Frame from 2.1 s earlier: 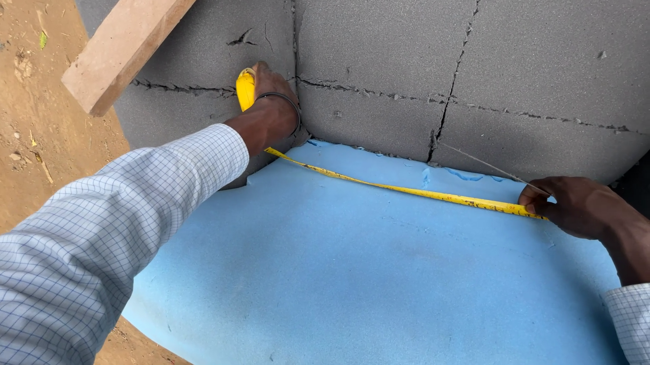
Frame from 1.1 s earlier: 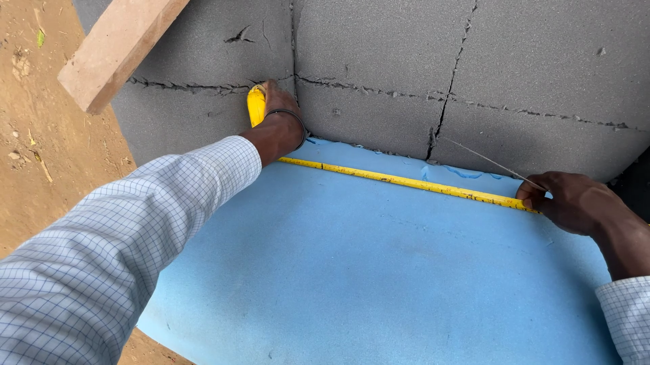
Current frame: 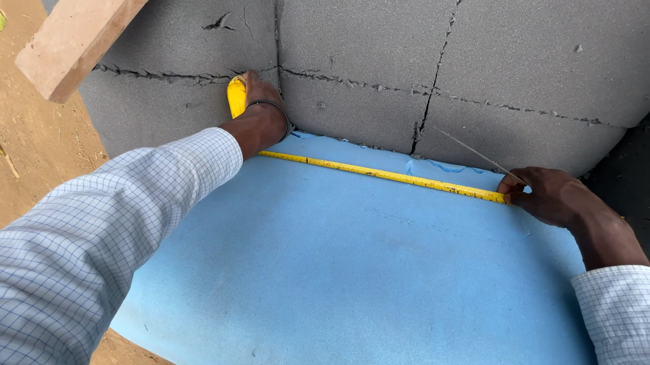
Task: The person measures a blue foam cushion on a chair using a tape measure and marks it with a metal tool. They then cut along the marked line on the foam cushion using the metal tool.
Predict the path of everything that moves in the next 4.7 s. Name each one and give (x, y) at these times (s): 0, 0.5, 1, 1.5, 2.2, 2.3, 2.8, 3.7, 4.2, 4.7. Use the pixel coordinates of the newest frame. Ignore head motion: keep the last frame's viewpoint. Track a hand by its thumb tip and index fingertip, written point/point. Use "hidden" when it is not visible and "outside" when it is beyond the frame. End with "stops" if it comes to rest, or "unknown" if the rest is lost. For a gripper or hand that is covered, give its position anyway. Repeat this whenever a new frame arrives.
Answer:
yellow tape measure: (366, 171) (369, 171) (369, 171) (370, 171) (382, 174) (391, 177) (424, 181) (457, 186) (472, 189) (471, 188)
metal hacksaw blade: (490, 161) (491, 160) (489, 161) (490, 161) (499, 163) (497, 162) (496, 159) (530, 110) (522, 236) (490, 254)
left hand: (272, 122)/(263, 111) (271, 120)/(263, 111) (271, 119)/(259, 110) (258, 123)/(253, 111) (239, 145)/(252, 152) (253, 153)/(267, 158) (305, 153)/(320, 161) (371, 172)/(379, 172) stops
right hand: (511, 195)/(501, 199) (510, 200)/(505, 200) (510, 199)/(506, 199) (512, 200)/(507, 199) (515, 201)/(510, 201) (515, 201)/(511, 202) (514, 200)/(510, 200) (545, 155)/(523, 164) (448, 197)/(440, 193) (426, 193)/(424, 188)

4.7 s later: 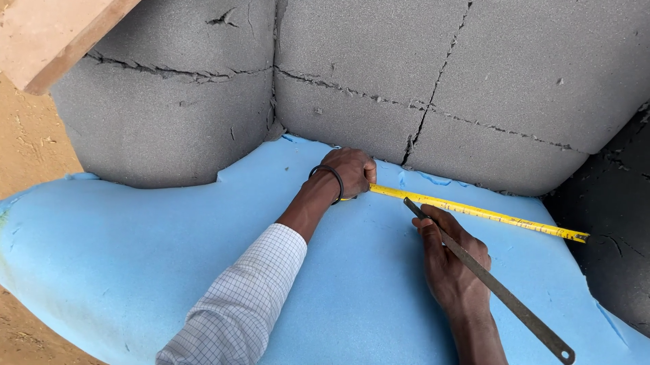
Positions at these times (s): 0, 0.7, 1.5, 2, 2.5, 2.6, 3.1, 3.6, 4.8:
yellow tape measure: (459, 207) (458, 207) (472, 184) (473, 180) (475, 183) (475, 183) (476, 183) (482, 153) (479, 169)
metal hacksaw blade: (485, 277) (470, 270) (482, 286) (484, 276) (481, 286) (481, 297) (472, 306) (482, 248) (489, 287)
left hand: (361, 185)/(373, 186) (362, 184)/(373, 186) (364, 181)/(372, 178) (364, 180)/(372, 178) (364, 180)/(372, 177) (365, 180)/(373, 177) (365, 180)/(374, 177) (365, 172)/(371, 168) (366, 175)/(371, 173)
right hand: (429, 217)/(423, 209) (421, 216)/(414, 209) (428, 228)/(417, 220) (427, 222)/(417, 215) (429, 229)/(420, 218) (433, 246)/(421, 233) (433, 257)/(422, 244) (428, 205)/(422, 192) (431, 235)/(418, 222)

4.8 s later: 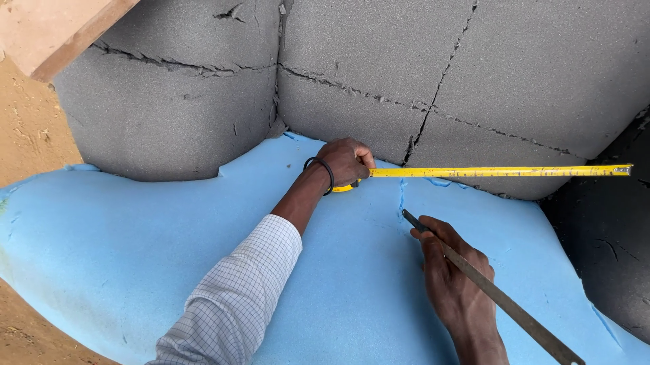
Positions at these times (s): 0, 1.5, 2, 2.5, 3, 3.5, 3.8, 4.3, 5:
yellow tape measure: (479, 172) (358, 264) (354, 228) (354, 232) (361, 226) (356, 229) (365, 228) (362, 227) (354, 225)
metal hacksaw blade: (487, 288) outside outside outside outside outside (415, 363) outside outside
left hand: (367, 175)/(373, 173) (216, 317)/(225, 309) (218, 293)/(214, 299) (222, 288)/(222, 290) (223, 287)/(224, 288) (223, 286)/(224, 287) (224, 288)/(224, 291) (225, 285)/(223, 286) (225, 282)/(225, 281)
right hand: (432, 235)/(419, 222) outside/(430, 320) (424, 349)/(431, 305) (426, 349)/(430, 307) (424, 346)/(428, 306) (421, 347)/(425, 307) (418, 342)/(425, 306) (417, 343)/(421, 305) (411, 341)/(417, 303)

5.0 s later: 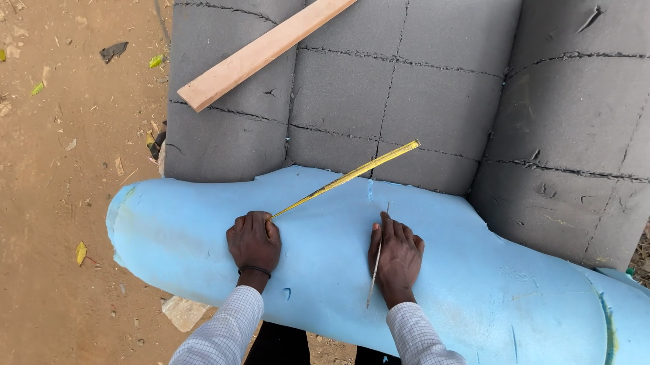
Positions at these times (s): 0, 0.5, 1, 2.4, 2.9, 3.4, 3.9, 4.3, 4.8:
metal hacksaw blade: (378, 254) (381, 253) (369, 276) (379, 262) (379, 264) (377, 267) (377, 263) (377, 268) (382, 267)
right hand: (377, 223)/(382, 218) (378, 225)/(382, 220) (368, 245)/(376, 232) (375, 238)/(381, 223) (375, 239)/(380, 223) stops

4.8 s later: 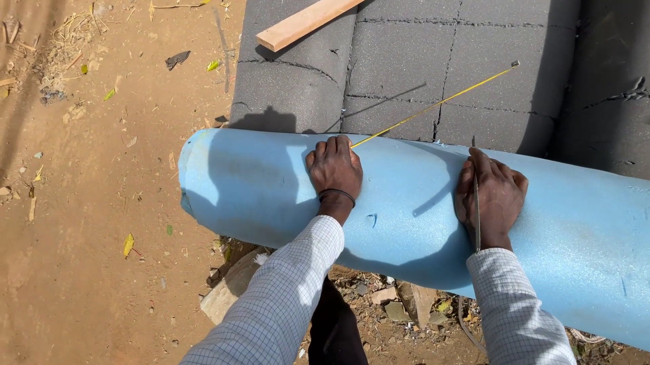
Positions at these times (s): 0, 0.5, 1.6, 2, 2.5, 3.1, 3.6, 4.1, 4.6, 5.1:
yellow tape measure: (432, 106) (430, 102) (438, 127) (445, 136) (456, 142) (463, 145) (479, 146) (477, 144) (483, 142) (490, 139)
metal hacksaw blade: (476, 195) (468, 192) (470, 182) (468, 186) (468, 172) (475, 157) (546, 129) (560, 121) (529, 122) (519, 124)
left hand: (347, 150)/(346, 149) (347, 148)/(345, 147) (350, 147)/(352, 145) (365, 134)/(368, 136) (372, 134)/(376, 137) (384, 135)/(387, 139) (402, 138)/(405, 141) (401, 136)/(406, 141) (405, 136)/(411, 141) (413, 137)/(415, 140)
right hand: (467, 164)/(468, 151) (464, 163)/(467, 150) (467, 158)/(471, 143) (466, 154)/(468, 138) (463, 151)/(467, 136) (468, 145)/(471, 130) (507, 93)/(489, 107) (517, 98)/(501, 114) (480, 103)/(471, 119) (469, 106)/(460, 125)

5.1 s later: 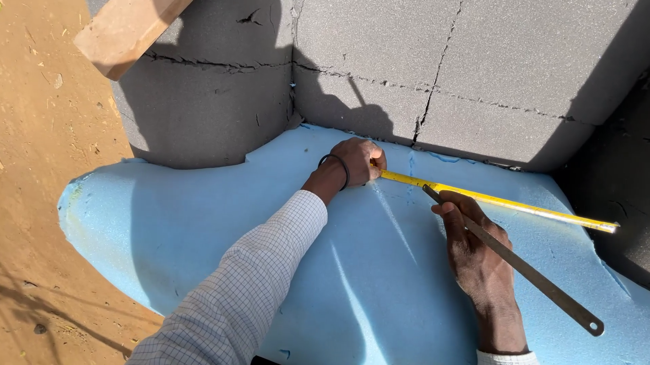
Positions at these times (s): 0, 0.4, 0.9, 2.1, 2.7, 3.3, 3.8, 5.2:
yellow tape measure: (482, 198) (486, 197) (487, 199) (490, 192) (485, 196) (463, 195) (453, 199) (418, 168)
metal hacksaw blade: (510, 258) (503, 256) (506, 260) (502, 285) (484, 283) (436, 284) (450, 311) (478, 281)
left hand: (378, 172)/(381, 174) (379, 171)/(384, 172) (379, 172)/(384, 172) (381, 168)/(385, 171) (380, 169)/(386, 170) (370, 170)/(383, 174) (325, 174)/(334, 175) (304, 267)/(309, 256)
right hand: (446, 201)/(432, 209) (444, 196)/(437, 195) (445, 197)/(438, 194) (440, 223)/(427, 220) (434, 224)/(424, 218) (429, 264)/(428, 242) (433, 270)/(430, 243) (437, 257)/(423, 239)

